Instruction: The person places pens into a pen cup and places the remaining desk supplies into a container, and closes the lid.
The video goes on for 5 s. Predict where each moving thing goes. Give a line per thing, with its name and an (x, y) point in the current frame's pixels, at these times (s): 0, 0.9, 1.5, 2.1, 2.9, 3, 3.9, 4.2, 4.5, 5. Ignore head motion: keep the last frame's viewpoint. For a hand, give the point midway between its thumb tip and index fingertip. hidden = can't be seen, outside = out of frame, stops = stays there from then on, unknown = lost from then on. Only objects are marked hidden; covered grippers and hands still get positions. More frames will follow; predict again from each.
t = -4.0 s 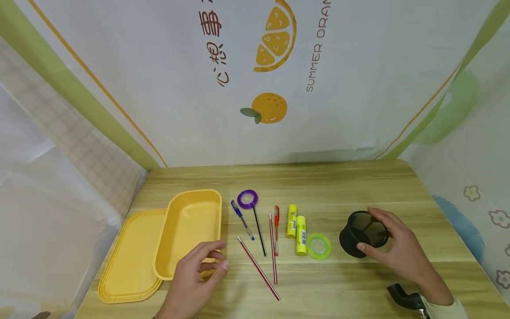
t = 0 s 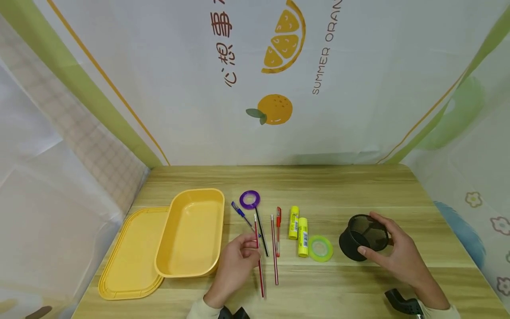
red striped pencil: (259, 255) (280, 237) (301, 220) (326, 204) (351, 212) (352, 216) (353, 229) stops
left hand: (256, 245) (277, 227) (299, 212) (323, 200) (350, 207) (350, 209) (348, 216) (345, 215) (335, 212) (316, 208)

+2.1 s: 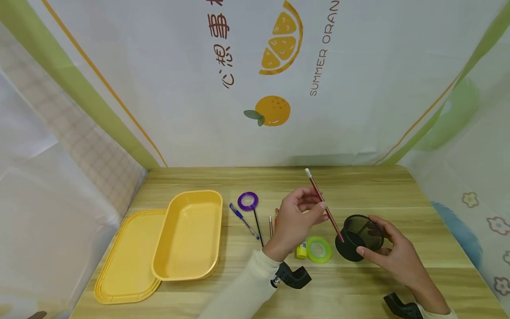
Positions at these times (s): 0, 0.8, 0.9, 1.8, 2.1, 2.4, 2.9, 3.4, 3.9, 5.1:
red striped pencil: (324, 206) (349, 213) (350, 217) (351, 230) stops
left hand: (321, 201) (348, 208) (348, 210) (346, 217) (343, 216) (333, 213) (315, 210) (294, 208) (269, 208) (241, 215)

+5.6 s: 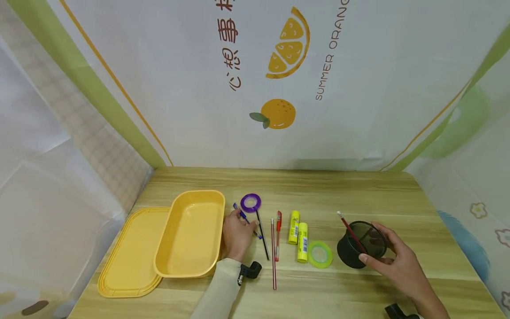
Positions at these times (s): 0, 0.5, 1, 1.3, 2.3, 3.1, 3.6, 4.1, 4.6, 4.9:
blue capped pen: (247, 221) (248, 220) (247, 216) (248, 215) (258, 213) (268, 209) (277, 208) (298, 210) (320, 216) (327, 218)
left hand: (245, 216) (242, 217) (241, 216) (241, 215) (252, 211) (263, 205) (272, 204) (292, 206) (314, 210) (324, 214)

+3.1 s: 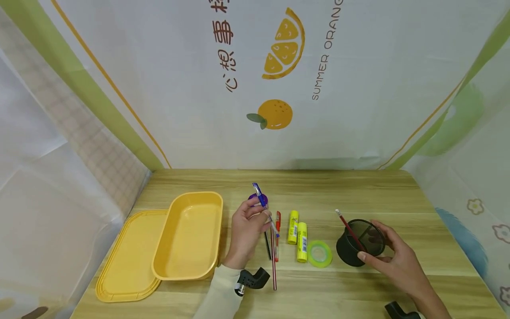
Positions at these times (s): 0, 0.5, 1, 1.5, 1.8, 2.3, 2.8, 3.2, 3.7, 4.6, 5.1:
blue capped pen: (266, 209) (275, 208) (296, 210) (318, 215) (325, 216) (336, 221) (342, 225) (346, 228) (351, 236) stops
left hand: (262, 206) (270, 205) (291, 206) (313, 209) (322, 214) (333, 218) (338, 221) (341, 224) (343, 226) (321, 216) (290, 208)

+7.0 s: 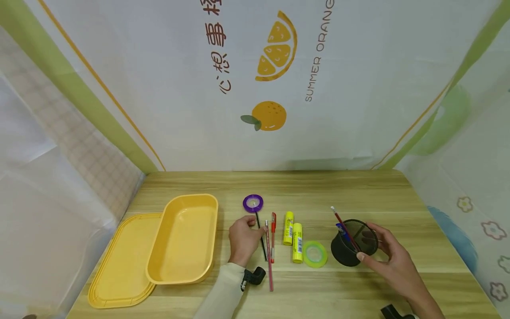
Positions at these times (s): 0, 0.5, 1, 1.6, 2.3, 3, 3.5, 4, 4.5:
black pencil: (261, 232) (261, 233) (264, 233) (270, 234) (273, 232) (279, 223) (292, 217) (310, 216) (329, 220)
left hand: (258, 223) (256, 225) (258, 227) (266, 229) (268, 223) (275, 213) (286, 210) (305, 211) (325, 218)

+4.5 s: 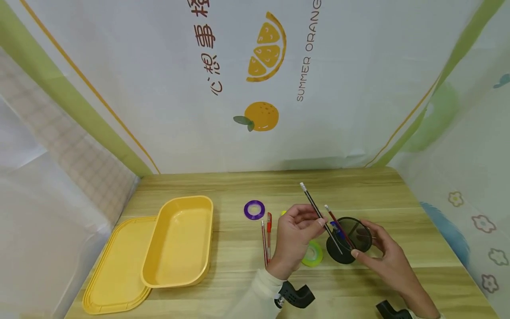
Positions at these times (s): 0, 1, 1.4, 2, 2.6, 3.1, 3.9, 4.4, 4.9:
black pencil: (321, 218) (330, 222) (330, 226) (334, 229) (338, 234) stops
left hand: (318, 216) (328, 220) (328, 225) (331, 227) (327, 224) (310, 222) (281, 225) (265, 229) (262, 238)

